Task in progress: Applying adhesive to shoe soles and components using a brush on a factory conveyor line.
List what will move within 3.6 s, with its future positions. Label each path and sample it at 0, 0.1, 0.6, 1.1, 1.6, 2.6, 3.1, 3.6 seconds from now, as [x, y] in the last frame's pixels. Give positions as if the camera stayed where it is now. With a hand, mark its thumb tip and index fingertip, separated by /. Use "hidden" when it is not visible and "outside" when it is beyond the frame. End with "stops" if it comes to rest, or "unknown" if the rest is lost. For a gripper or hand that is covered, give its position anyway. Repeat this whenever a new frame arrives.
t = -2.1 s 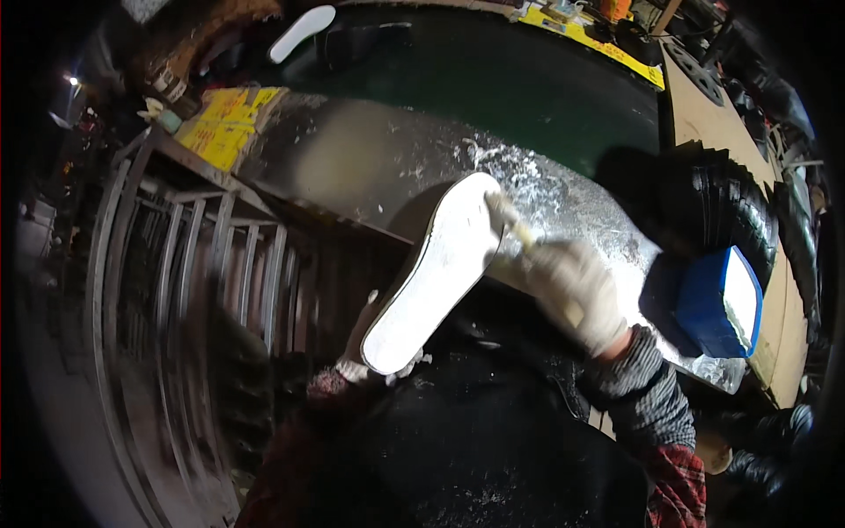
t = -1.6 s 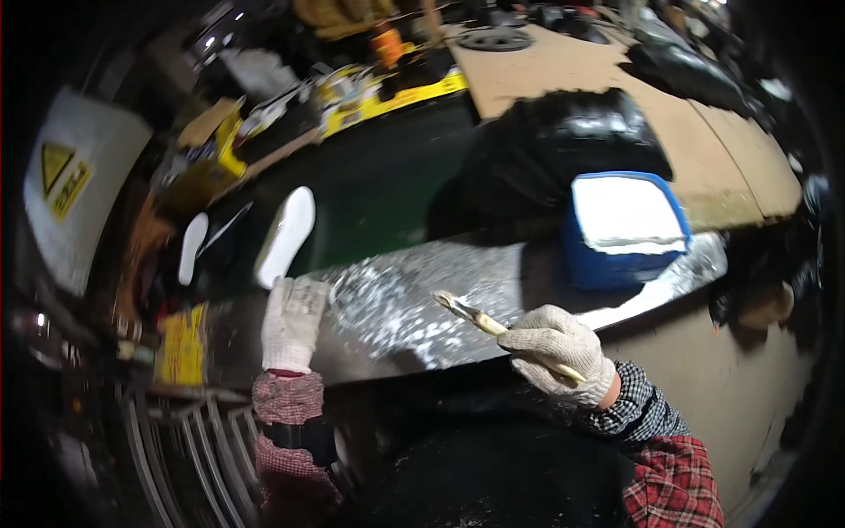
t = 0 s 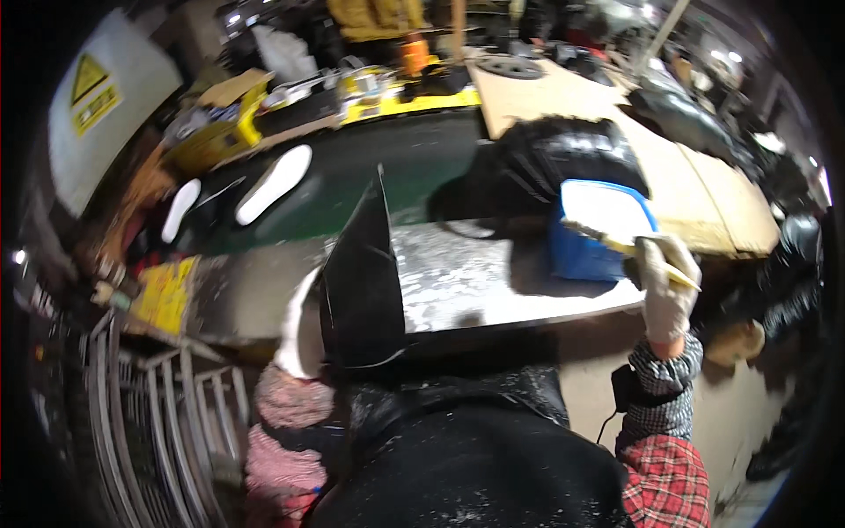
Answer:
wooden-handled glue brush: [629, 249] [611, 238] [454, 261] [326, 390] [481, 268] [461, 329] [466, 347] [461, 310]
black shoe upper: [363, 284] [361, 272] [316, 290] [324, 281] [345, 298] [303, 283] [274, 317] [257, 214]
left hand: [333, 286]/[348, 261] [349, 296]/[349, 275] [355, 315]/[359, 311] [317, 289]/[333, 290] [350, 302]/[359, 313] [325, 301]/[330, 293] [307, 326]/[312, 317] [285, 246]/[287, 238]
right hand: [646, 243]/[639, 243] [625, 240]/[615, 226] [468, 254]/[462, 249] [337, 391]/[346, 381] [496, 258]/[493, 253] [485, 346]/[483, 316] [501, 372]/[495, 332] [478, 316]/[479, 301]

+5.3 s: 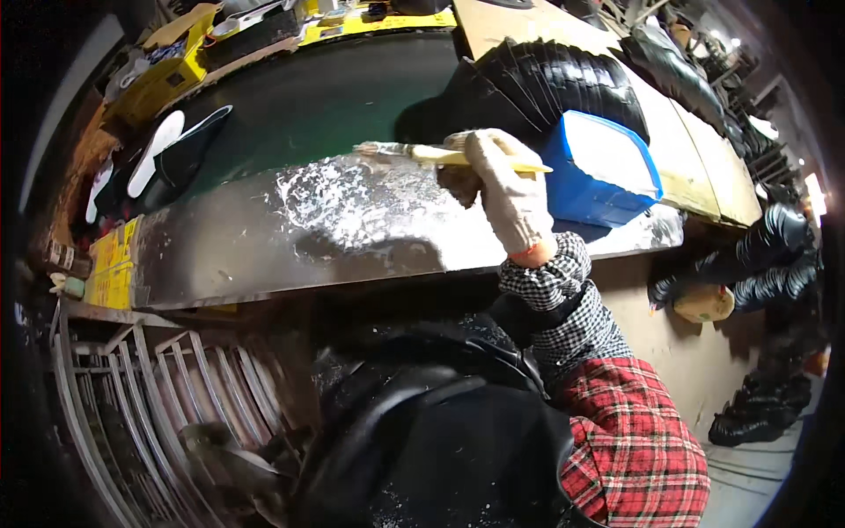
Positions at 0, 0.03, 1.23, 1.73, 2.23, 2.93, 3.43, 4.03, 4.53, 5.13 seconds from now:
wooden-handled glue brush: [449, 157] [451, 153] [358, 286] [338, 228] [359, 196] [344, 298] [367, 304] [361, 78] [357, 93] [327, 161]
shoe last with white insole: [227, 459] [228, 459] [310, 309] [297, 307] [307, 313] [304, 306] [292, 324] [200, 133] stops
left hand: [223, 469]/[237, 447] [229, 471]/[243, 448] [283, 343]/[331, 327] [274, 334]/[320, 321] [270, 324]/[321, 322] [274, 321]/[319, 303] [271, 339]/[316, 329] [186, 226]/[209, 215] [432, 308]/[457, 301] [469, 343]/[492, 314]
right hand: [468, 145]/[453, 147] [474, 139]/[455, 141] [366, 276]/[360, 260] [339, 204]/[338, 215] [361, 172]/[359, 184] [344, 285]/[336, 268] [387, 284]/[371, 284] [368, 77]/[372, 65] [375, 76]/[362, 85] [331, 182]/[330, 165]

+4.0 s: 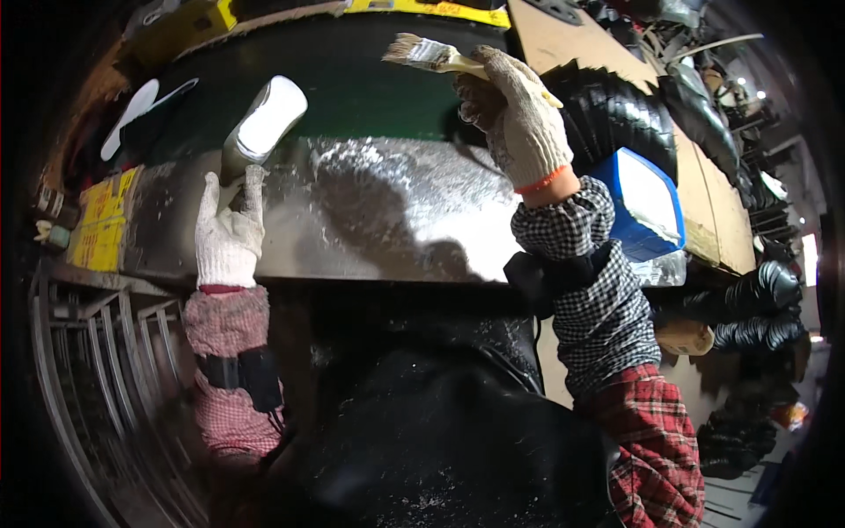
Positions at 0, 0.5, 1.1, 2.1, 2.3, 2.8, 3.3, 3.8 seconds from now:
wooden-handled glue brush: [469, 66] [450, 78] [416, 139] [430, 134] [454, 135] [680, 157] [675, 129] [665, 126]
left hand: [216, 173]/[243, 166] [505, 309]/[534, 306] [528, 345]/[561, 322] [534, 337]/[563, 303] [545, 336]/[579, 301] [600, 323]/[587, 269] [623, 302]/[624, 298] [617, 301]/[624, 272]
right hand: [482, 68]/[479, 57] [474, 67]/[455, 72] [415, 161]/[416, 144] [428, 154]/[429, 140] [455, 154]/[455, 140] [670, 159]/[681, 141] [667, 134]/[678, 120] [673, 139]/[678, 122]

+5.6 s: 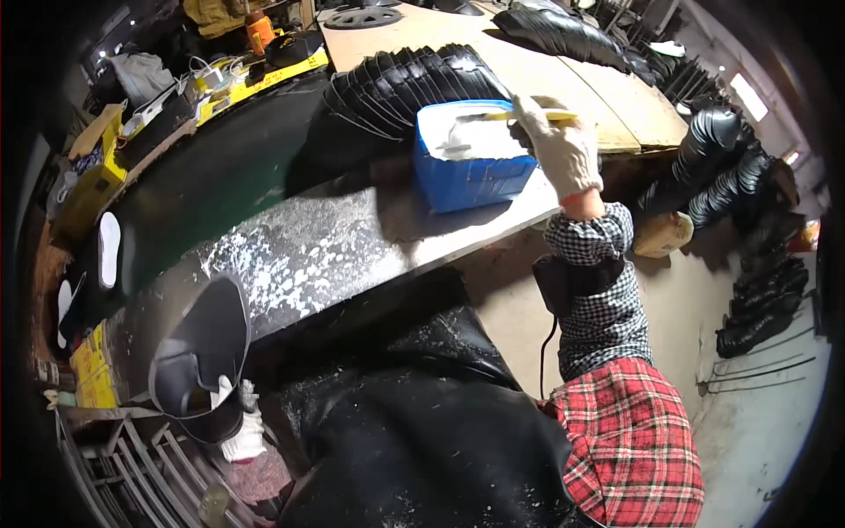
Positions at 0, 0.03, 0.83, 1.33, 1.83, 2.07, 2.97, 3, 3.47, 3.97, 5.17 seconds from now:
wooden-handled glue brush: [512, 116] [512, 116] [455, 161] [189, 288] [147, 343] [228, 408] [333, 255] [330, 255] [276, 271] [279, 296] [244, 325]
black shoe upper: [202, 359] [199, 358] [219, 357] [234, 362] [212, 315] [206, 313] [145, 262] [137, 260] [90, 278] stops
shoe last with white insole: [214, 504] [214, 504] [214, 504] [214, 504] [214, 504] [214, 504] [214, 504] [214, 504] [214, 504] [210, 495] [258, 348]
left hand: [218, 385]/[234, 390] [217, 380]/[232, 382] [237, 379]/[232, 360] [240, 374]/[222, 353] [225, 339]/[220, 325] [190, 343]/[199, 345] [173, 276]/[171, 290] [165, 275]/[164, 289] outside [195, 505]/[190, 477] [251, 396]/[268, 378]
right hand: [509, 110]/[510, 111] [512, 113]/[512, 115] [478, 160]/[466, 150] [210, 288]/[204, 269] [159, 350]/[149, 334] [236, 411]/[230, 399] [349, 250]/[342, 241] [348, 249]/[341, 240] [290, 250]/[288, 245] [284, 299]/[283, 281] [253, 314]/[246, 303]

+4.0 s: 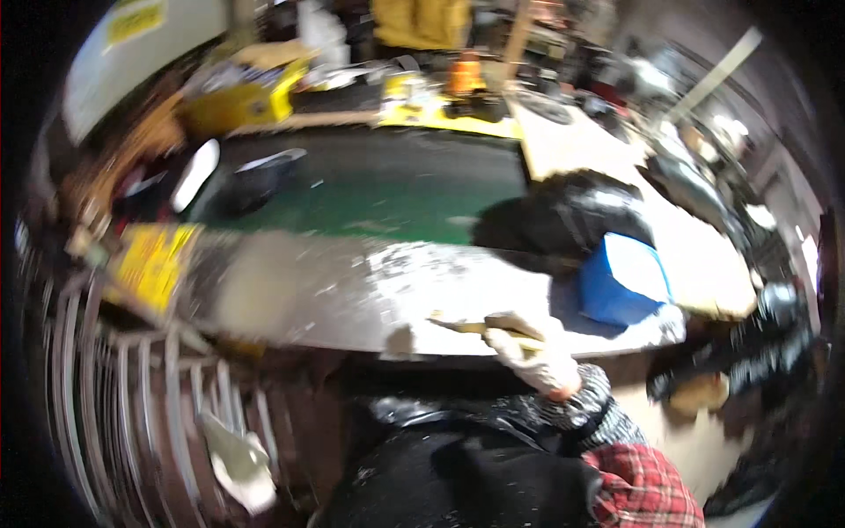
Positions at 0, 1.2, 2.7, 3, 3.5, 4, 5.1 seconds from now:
wooden-handled glue brush: [486, 330] [466, 341] [499, 272] [474, 292] [565, 290] [660, 306] [472, 261]
shoe last with white insole: [235, 449] [375, 349] [388, 354] [363, 363] [285, 219] [268, 168] [268, 168]
black shoe upper: hidden hidden hidden hidden hidden [547, 222] [397, 331]
left hand: [211, 450]/[217, 420] [350, 387]/[380, 381] [338, 385]/[385, 384] [321, 385]/[368, 385] [272, 260]/[289, 259] [520, 199]/[522, 207] [384, 360]/[389, 354]
right hand: [492, 335]/[493, 320] [482, 337]/[474, 325] [512, 271]/[501, 263] [481, 321]/[469, 301] [573, 318]/[573, 296] [662, 319]/[665, 302] [492, 273]/[486, 251]

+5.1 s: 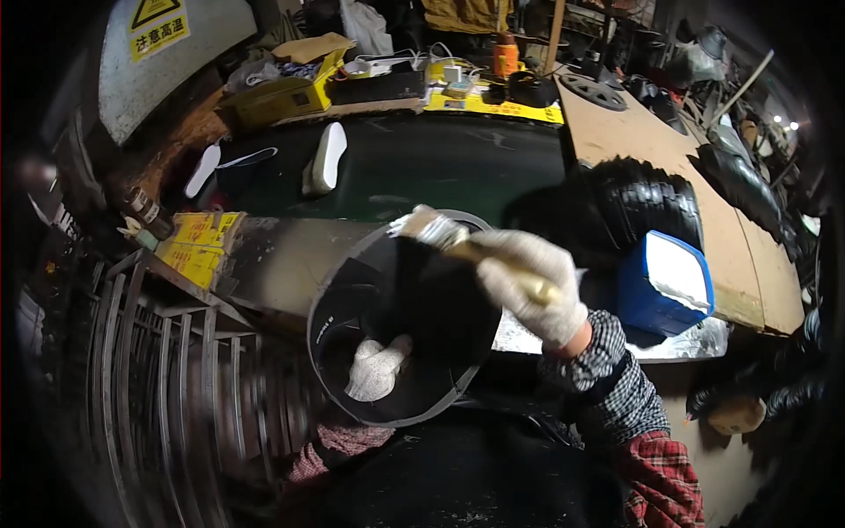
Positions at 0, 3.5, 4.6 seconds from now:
wooden-handled glue brush: [475, 253] hidden [492, 313]
black shoe upper: [403, 321] [316, 176] [316, 176]
shoe last with white insole: hidden [333, 387] [406, 354]
left hand: [401, 348]/[406, 342] [328, 461]/[354, 403] [367, 383]/[411, 378]
right hand: [497, 267]/[491, 243] [703, 265]/[705, 235] [495, 312]/[490, 308]

